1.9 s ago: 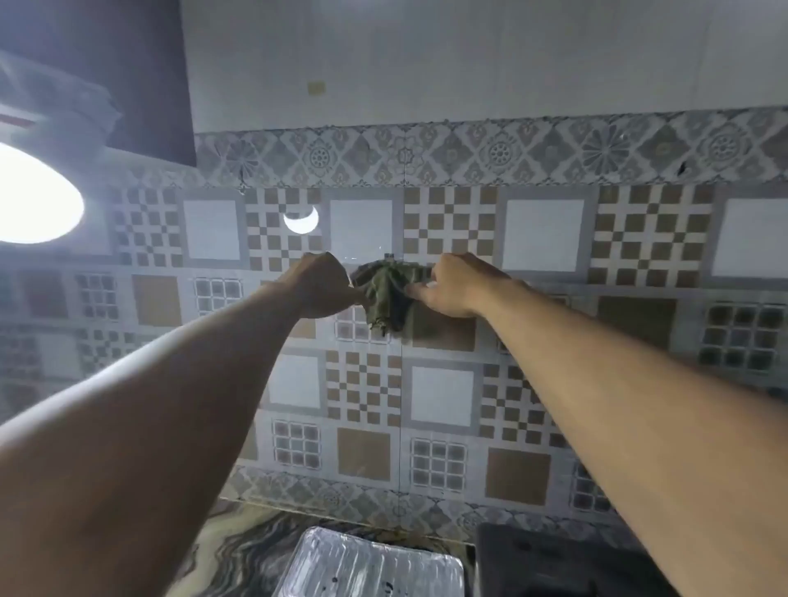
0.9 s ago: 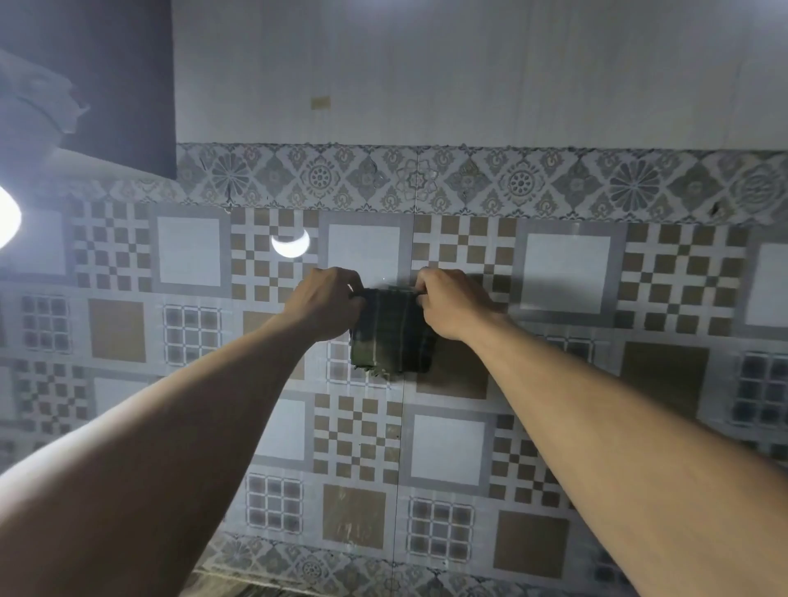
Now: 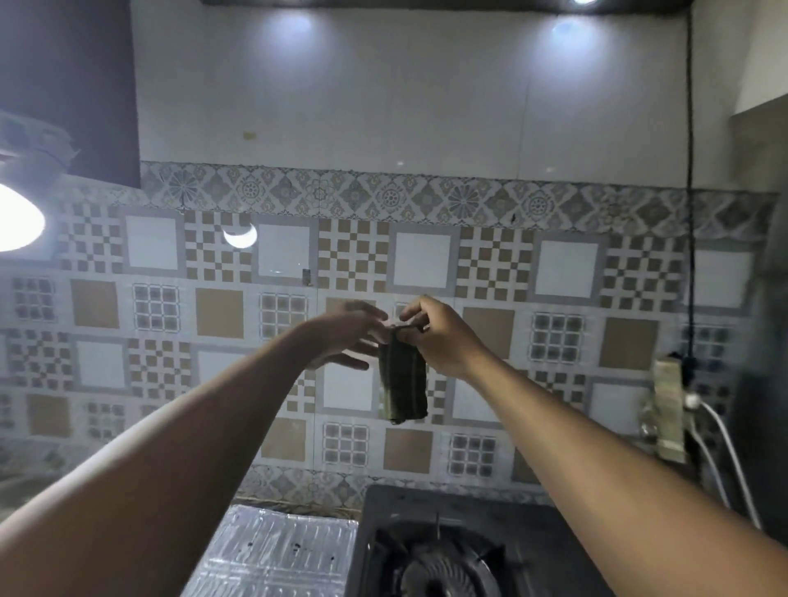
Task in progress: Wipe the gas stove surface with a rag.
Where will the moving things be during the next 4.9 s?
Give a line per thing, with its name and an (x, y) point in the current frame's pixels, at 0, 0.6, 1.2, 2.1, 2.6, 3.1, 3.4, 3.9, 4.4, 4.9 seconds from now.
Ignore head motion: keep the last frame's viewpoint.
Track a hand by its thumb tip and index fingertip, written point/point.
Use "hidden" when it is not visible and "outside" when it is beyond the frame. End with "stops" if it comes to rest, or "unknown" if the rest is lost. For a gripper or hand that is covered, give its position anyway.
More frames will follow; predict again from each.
green striped rag: (403, 375) (438, 427) (425, 478) (411, 504) (432, 508) (433, 505) (445, 503) (490, 510) (541, 516) (587, 526)
left hand: (381, 342)/(390, 323) (405, 395)/(421, 387) (376, 490)/(378, 471) (370, 497)/(376, 493) (390, 505)/(377, 508) (407, 507)/(393, 498) (406, 510)/(396, 501) (464, 508)/(457, 503) (512, 530)/(495, 519) (569, 537)/(546, 529)
right hand: (395, 328)/(397, 317) (440, 408)/(440, 405) (426, 471)/(428, 470) (419, 495)/(392, 487) (450, 498)/(412, 492) (439, 508)/(419, 488) (458, 511)/(432, 492) (506, 517)/(479, 489) (569, 534)/(530, 497) (623, 536)/(573, 505)

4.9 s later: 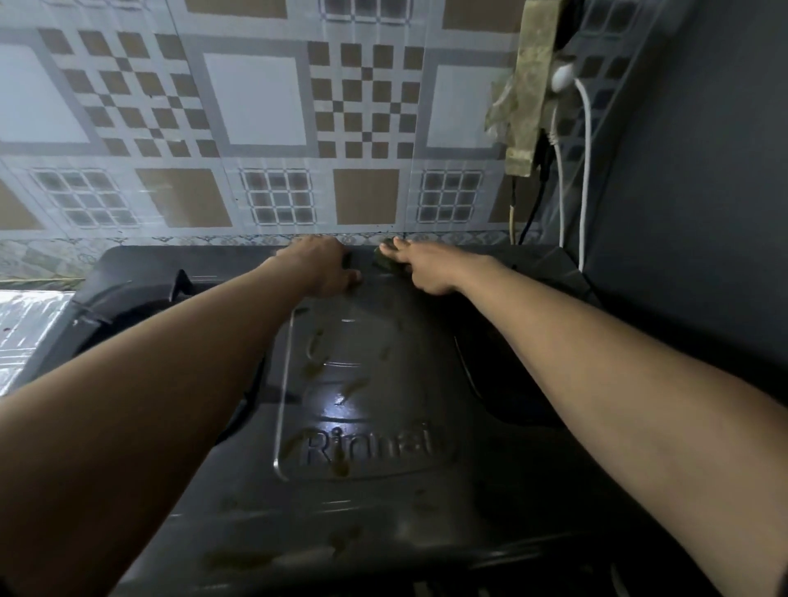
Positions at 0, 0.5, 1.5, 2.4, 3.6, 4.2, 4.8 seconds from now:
green striped rag: (392, 261) (430, 253) (516, 257) (511, 253) (378, 264) (308, 278) (302, 291)
left hand: (361, 275)/(343, 270) (402, 273)/(393, 259) (462, 272)/(451, 259) (423, 272)/(411, 265) (316, 294)/(302, 283) (283, 320)/(269, 287) (280, 326)/(268, 282)
right hand: (427, 266)/(382, 240) (455, 253)/(414, 241) (533, 252)/(495, 242) (520, 255)/(503, 233) (384, 265)/(364, 243) (310, 279)/(301, 253) (311, 301)/(299, 270)

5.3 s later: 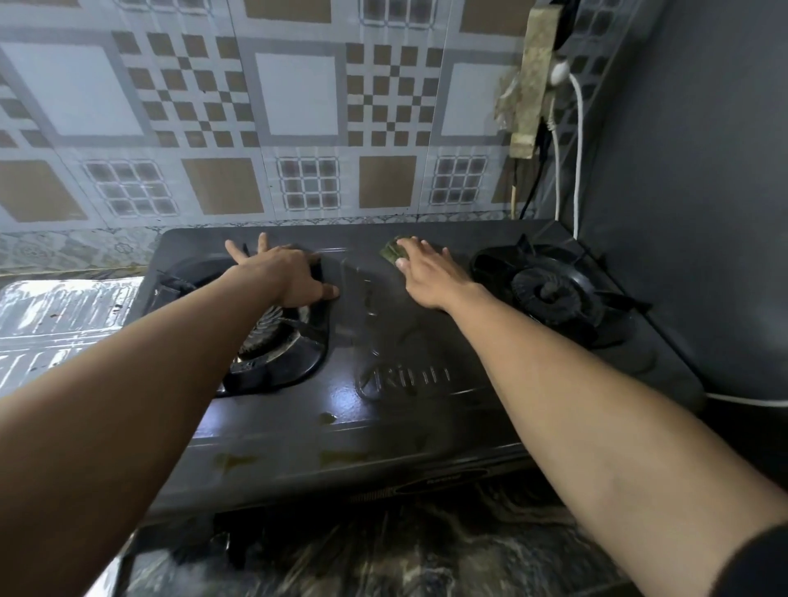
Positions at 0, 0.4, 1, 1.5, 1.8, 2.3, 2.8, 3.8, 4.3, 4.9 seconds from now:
green striped rag: (399, 255) (406, 264) (409, 269) (401, 284) (388, 281) (362, 283) (350, 302) (414, 274) (441, 292) (408, 313)
left hand: (338, 288)/(319, 255) (339, 289)/(319, 264) (342, 289)/(330, 237) (338, 306)/(332, 284) (347, 312)/(328, 280) (353, 344)/(311, 290) (354, 361)/(318, 297) (371, 366)/(325, 329) (370, 367)/(328, 327) (367, 399)/(347, 332)
right hand: (406, 262)/(403, 238) (421, 267)/(400, 249) (419, 279)/(417, 249) (411, 289)/(403, 262) (394, 284)/(385, 256) (361, 286)/(338, 269) (360, 309)/(335, 289) (427, 291)/(414, 258) (449, 321)/(443, 276) (419, 339)/(399, 292)

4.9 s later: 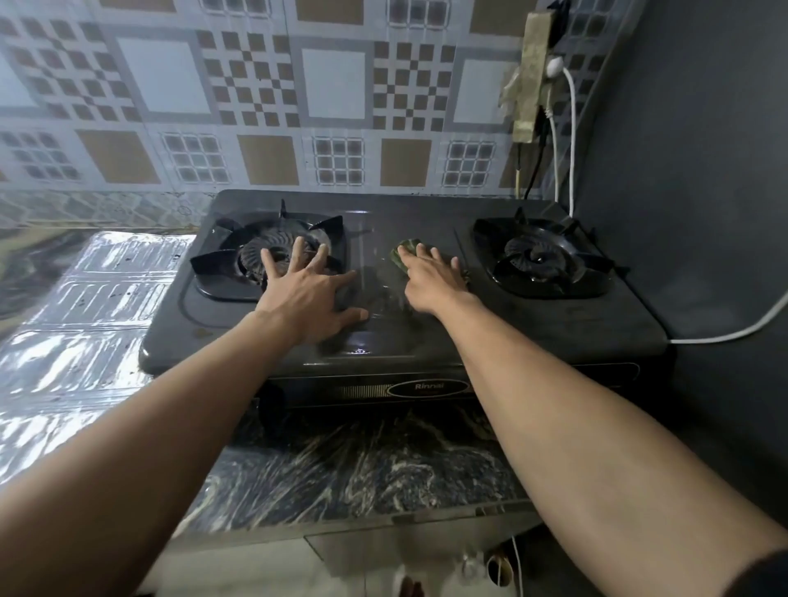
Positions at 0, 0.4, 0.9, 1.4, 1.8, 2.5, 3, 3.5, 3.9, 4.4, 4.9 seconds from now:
green striped rag: (410, 257) (378, 268) (355, 297) (398, 282) (425, 259) (450, 271) (461, 282) (378, 301) (361, 314) (440, 312) (490, 310)
left hand: (369, 310)/(358, 263) (351, 312)/(336, 288) (304, 322)/(331, 301) (351, 312)/(351, 312) (384, 312)/(374, 304) (443, 319)/(428, 297) (425, 315)/(412, 296) (324, 323)/(325, 324) (318, 328)/(328, 325) (394, 331)/(405, 324) (456, 332)/(447, 320)
right hand: (417, 278)/(404, 241) (388, 288)/(363, 256) (384, 323)/(344, 285) (414, 306)/(396, 266) (428, 284)/(424, 246) (459, 298)/(459, 263) (482, 308)/(462, 269) (412, 329)/(382, 279) (402, 350)/(359, 301) (470, 336)/(443, 295) (509, 327)/(494, 295)

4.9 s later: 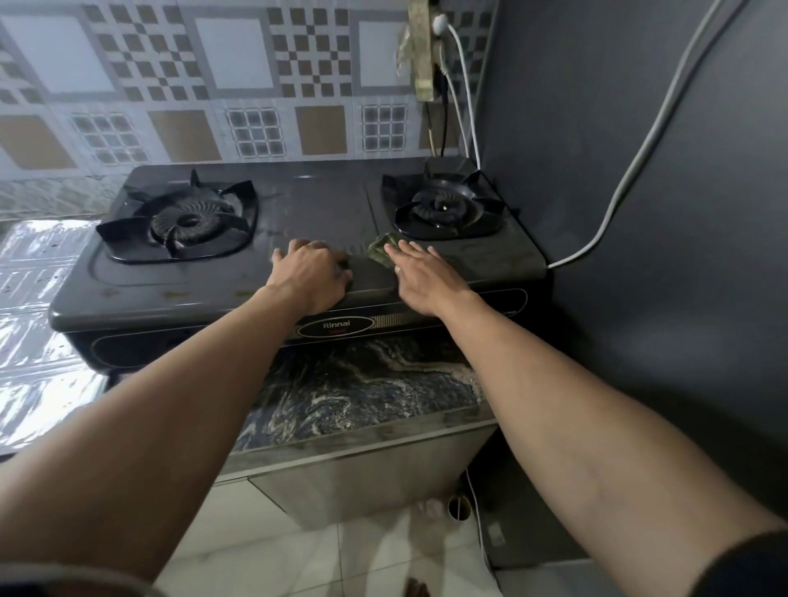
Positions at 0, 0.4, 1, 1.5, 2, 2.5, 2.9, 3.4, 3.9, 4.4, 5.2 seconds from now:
green striped rag: (387, 251) (410, 248) (453, 246) (488, 240) (501, 236) (439, 248) (365, 256) (321, 261) (276, 261) (224, 263) (121, 277)
left hand: (349, 270)/(348, 263) (380, 273)/(365, 256) (428, 273)/(409, 251) (427, 273)/(411, 248) (427, 273)/(411, 246) (385, 273)/(376, 250) (302, 283)/(292, 262) (244, 291)/(235, 270) (214, 285)/(212, 267) (119, 303)/(125, 271) (57, 309)/(73, 268)
right hand: (402, 263)/(390, 238) (426, 258)/(415, 236) (466, 257)/(457, 235) (494, 254)/(499, 241) (501, 252)/(514, 233) (440, 264)/(445, 253) (367, 271)/(369, 252) (320, 274)/(326, 256) (270, 276)/(281, 251) (203, 283)/(232, 256) (124, 290)/(128, 263)

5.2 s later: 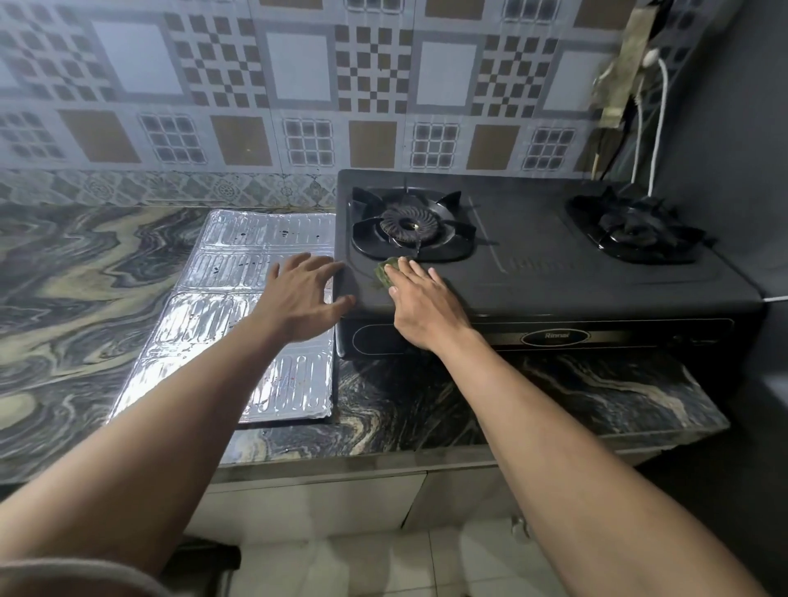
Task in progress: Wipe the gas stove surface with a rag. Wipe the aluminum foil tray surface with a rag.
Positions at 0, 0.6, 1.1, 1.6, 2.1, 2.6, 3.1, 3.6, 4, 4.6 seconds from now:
green striped rag: (390, 272) (361, 274) (376, 292) (443, 279) (354, 276) (369, 303) (367, 304) (352, 306) (362, 283) (295, 253)
left hand: (355, 297)/(340, 259) (350, 299)/(338, 259) (349, 299)/(339, 260) (345, 298)/(337, 262) (338, 295)/(332, 280) (332, 273)/(329, 277) (335, 277)/(331, 280) (324, 292)/(319, 300) (325, 251)/(327, 255) (253, 204)/(254, 200)
right hand: (398, 285)/(391, 260) (387, 290)/(352, 257) (413, 310)/(373, 277) (458, 299)/(451, 266) (376, 287)/(353, 266) (351, 281)/(350, 276) (358, 284)/(357, 294) (345, 277)/(343, 284) (394, 254)/(378, 242) (307, 223)/(307, 221)

